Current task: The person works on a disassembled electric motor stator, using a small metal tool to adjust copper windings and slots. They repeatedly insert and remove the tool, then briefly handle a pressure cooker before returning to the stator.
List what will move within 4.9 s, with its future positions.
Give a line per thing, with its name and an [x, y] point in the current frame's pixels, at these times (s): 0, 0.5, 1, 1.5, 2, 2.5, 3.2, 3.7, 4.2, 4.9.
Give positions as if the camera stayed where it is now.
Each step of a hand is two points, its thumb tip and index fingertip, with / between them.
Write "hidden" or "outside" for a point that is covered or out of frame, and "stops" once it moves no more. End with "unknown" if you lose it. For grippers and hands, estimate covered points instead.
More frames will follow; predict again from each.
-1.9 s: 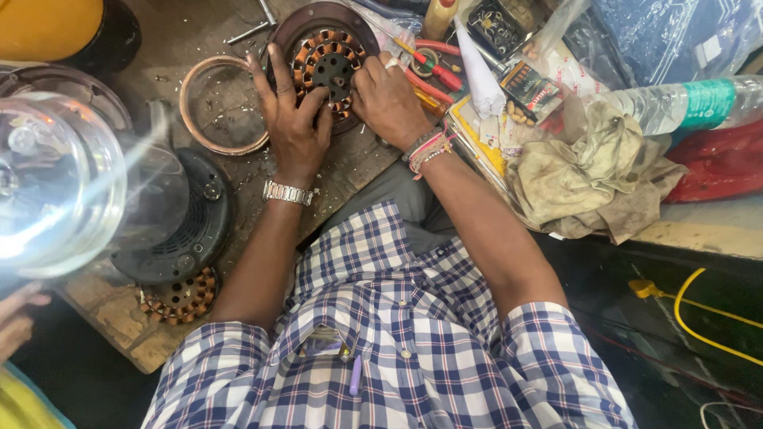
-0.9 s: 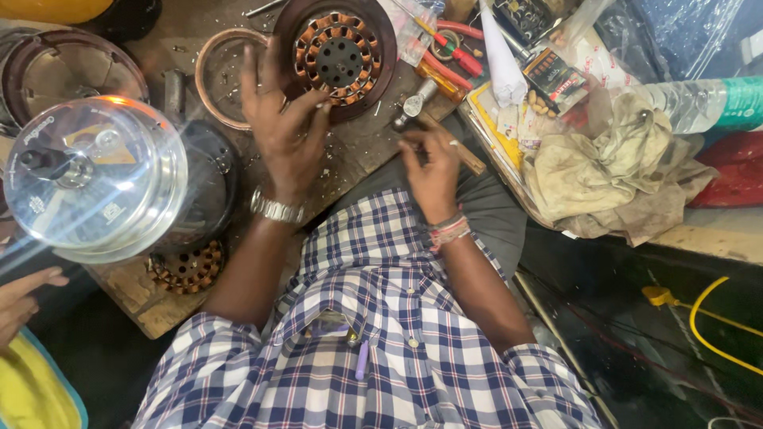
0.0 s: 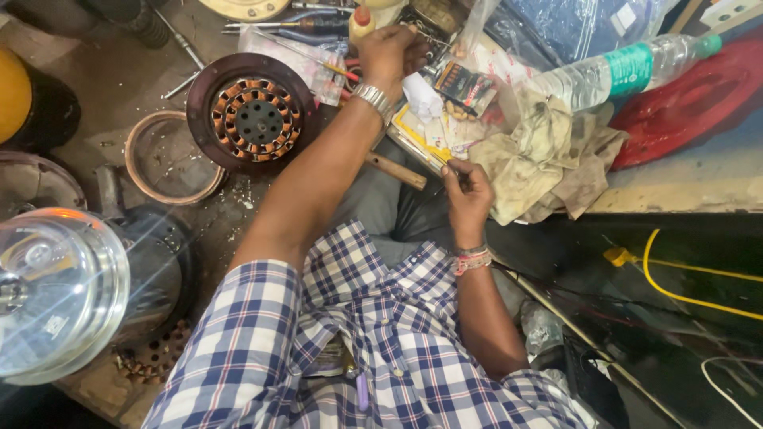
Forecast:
steel pressure cooker with black handle: [57, 296] [57, 296] [38, 303] [29, 287] [101, 279] [342, 226] [393, 243] [395, 243] [397, 239] [400, 229]
wooden-handled ball-peen hammer: [387, 167] [387, 167] [387, 167] [387, 167] [387, 167] [387, 167] [387, 167] [387, 167] [387, 167] [336, 149]
black pressure cooker whistle weight: [6, 293] [6, 293] outside outside [90, 289] [335, 231] [397, 257] [398, 256] [398, 163] hidden
left hand: [413, 25]/[415, 29] [341, 141]/[342, 141] outside outside [65, 351]/[14, 301] [301, 301]/[288, 227] [318, 271]/[331, 227] [312, 270]/[321, 245] [311, 272]/[322, 243] [307, 285]/[321, 244]
right hand: [445, 168]/[450, 163] [448, 117]/[456, 109] [364, 202]/[361, 190] [283, 241]/[275, 213] [178, 310]/[171, 214] [356, 243]/[363, 208] [374, 253]/[386, 253] [377, 254]/[389, 249] [381, 173]/[390, 155] [334, 134]/[344, 118]

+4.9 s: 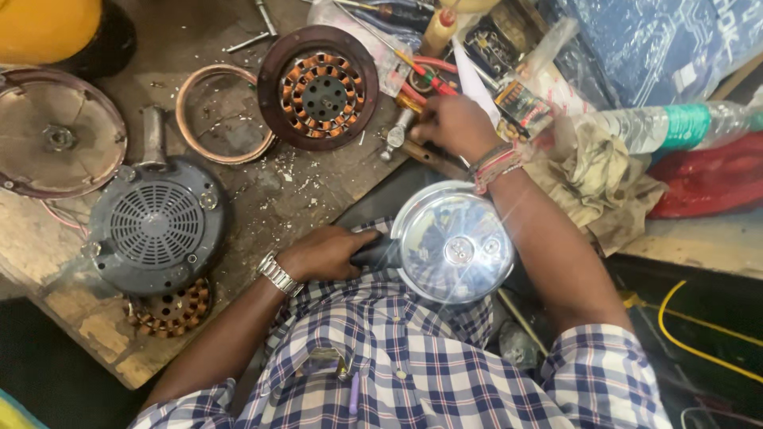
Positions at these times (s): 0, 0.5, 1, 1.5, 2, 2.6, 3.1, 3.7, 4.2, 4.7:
steel pressure cooker with black handle: [453, 243] [454, 251] [455, 247] [453, 253] [450, 244] [353, 164] [342, 111] [354, 116] [383, 114] [379, 113]
copper-wound stator in maroon housing: [320, 89] [320, 89] [320, 89] [300, 92] [271, 30] [290, 32] stops
wooden-handled ball-peen hammer: [420, 151] [422, 140] [432, 132] [445, 122] stops
left hand: [355, 276]/[376, 239] [357, 277]/[379, 240] [354, 274]/[380, 238] [355, 279]/[379, 241] [360, 279]/[373, 246] [315, 264]/[297, 217] [342, 207]/[360, 202] [345, 210]/[361, 199] [386, 206]/[410, 209] [397, 198]/[415, 229]
right hand: [418, 135]/[430, 122] [432, 157]/[438, 139] [404, 133]/[373, 80] [321, 122]/[272, 104] [319, 100]/[263, 19] [426, 113]/[429, 98] [351, 247]/[379, 186] [359, 259]/[380, 189] [404, 239]/[423, 207] [418, 214]/[438, 214]

